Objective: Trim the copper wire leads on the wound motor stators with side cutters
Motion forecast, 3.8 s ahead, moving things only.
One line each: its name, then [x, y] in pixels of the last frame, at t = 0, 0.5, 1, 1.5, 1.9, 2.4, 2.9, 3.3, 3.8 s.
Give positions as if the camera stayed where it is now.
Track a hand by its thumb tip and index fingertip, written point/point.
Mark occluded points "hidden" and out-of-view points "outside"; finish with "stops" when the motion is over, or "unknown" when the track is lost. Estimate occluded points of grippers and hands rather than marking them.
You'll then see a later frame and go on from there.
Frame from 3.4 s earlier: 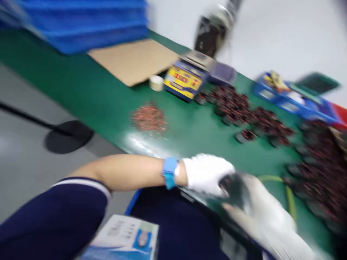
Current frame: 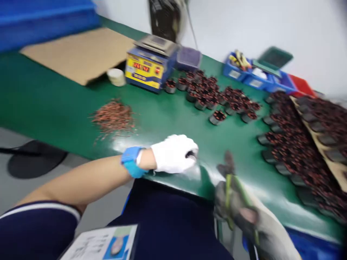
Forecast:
green-handled side cutters: hidden [215, 190] [211, 182] [207, 175] [215, 160] stops
copper-wound motor stator: [190, 155] [194, 153] [194, 155] [189, 153] [189, 151] outside hidden hidden hidden
copper-wound motor stator: [217, 117] [217, 117] [217, 117] [217, 117] [217, 117] [217, 117] [217, 117] [202, 129] [189, 150]
left hand: [194, 158]/[194, 159] [199, 156]/[195, 157] [198, 157]/[194, 158] [202, 139]/[197, 125] [201, 126]/[197, 119] [207, 141]/[200, 126] [206, 142]/[201, 128] [200, 132]/[191, 105] [192, 171]/[200, 140]

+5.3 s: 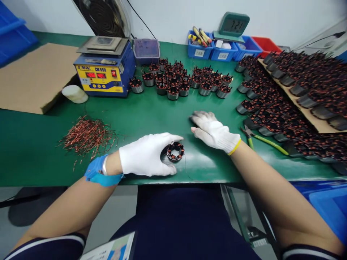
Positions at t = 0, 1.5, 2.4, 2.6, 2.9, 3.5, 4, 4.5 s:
left hand: [174, 167]/[183, 139] [184, 160]/[182, 131] [179, 164]/[171, 114] [178, 163]/[171, 113] [178, 162]/[178, 116] [177, 164]/[181, 120] [183, 161]/[184, 152] [184, 158]/[182, 154]
right hand: [192, 130]/[191, 119] [191, 145]/[183, 132] [181, 138]/[186, 144] [175, 146]/[177, 146] [189, 145]/[193, 151] [187, 159]/[184, 157] [201, 158]/[199, 163] [193, 146]/[192, 140]

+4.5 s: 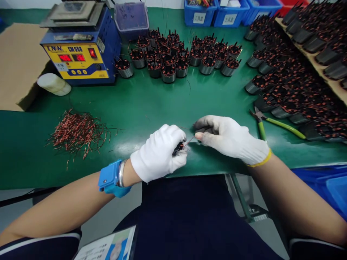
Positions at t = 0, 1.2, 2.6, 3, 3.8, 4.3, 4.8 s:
green-handled side cutters: [266, 123] [266, 123] [266, 123] [266, 123] [266, 123] [265, 123] [253, 127]
copper-wound motor stator: [179, 147] [182, 151] [194, 173] [187, 151] [183, 153] [168, 144] [170, 139]
left hand: [184, 150]/[182, 146] [180, 154]/[184, 151] [184, 203]/[178, 197] [185, 177]/[196, 159] [187, 156]/[188, 140] [180, 157]/[171, 126] [174, 137]/[173, 139]
right hand: [194, 136]/[193, 129] [197, 156]/[195, 157] [207, 167]/[208, 178] [200, 162]/[207, 174] [201, 151]/[195, 145] [263, 145]/[276, 129] [257, 143]/[267, 120]

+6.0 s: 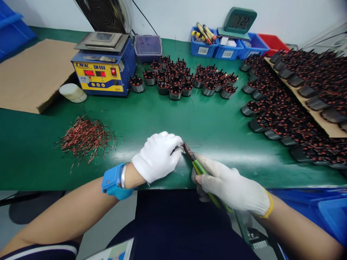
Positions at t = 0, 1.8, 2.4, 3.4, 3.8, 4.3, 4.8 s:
green-handled side cutters: [198, 169] [202, 150] [202, 150] [202, 150] [202, 150] [202, 150] [240, 149]
copper-wound motor stator: [178, 149] [344, 125] hidden hidden hidden hidden hidden
copper-wound motor stator: [228, 91] [228, 91] [229, 94] [166, 143] [163, 137] [153, 126] [168, 140]
left hand: [180, 148]/[180, 149] [179, 161]/[182, 128] [178, 140]/[170, 115] [179, 151]/[176, 130] [178, 146]/[172, 126] [170, 131]/[160, 116] [181, 148]/[173, 127]
right hand: [196, 176]/[187, 163] outside [222, 93]/[228, 92] [248, 140]/[248, 131] [226, 130]/[235, 117] [175, 135]/[179, 112] [232, 162]/[241, 143]

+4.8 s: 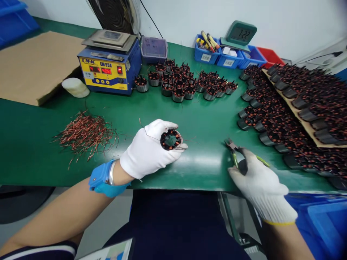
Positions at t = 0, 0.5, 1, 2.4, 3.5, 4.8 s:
green-handled side cutters: [237, 153] [252, 146] stops
copper-wound motor stator: [171, 140] [162, 131] [167, 137] [174, 151] stops
left hand: [184, 149]/[176, 128] [175, 138]/[166, 118] [179, 146]/[172, 126] [180, 171]/[174, 117] [182, 158]/[181, 122] [180, 161]/[180, 119]
right hand: [230, 165]/[239, 148] [164, 142]/[171, 113] [170, 123]/[168, 111] [179, 152]/[185, 140] [193, 144]/[194, 147] [187, 147]/[180, 141]

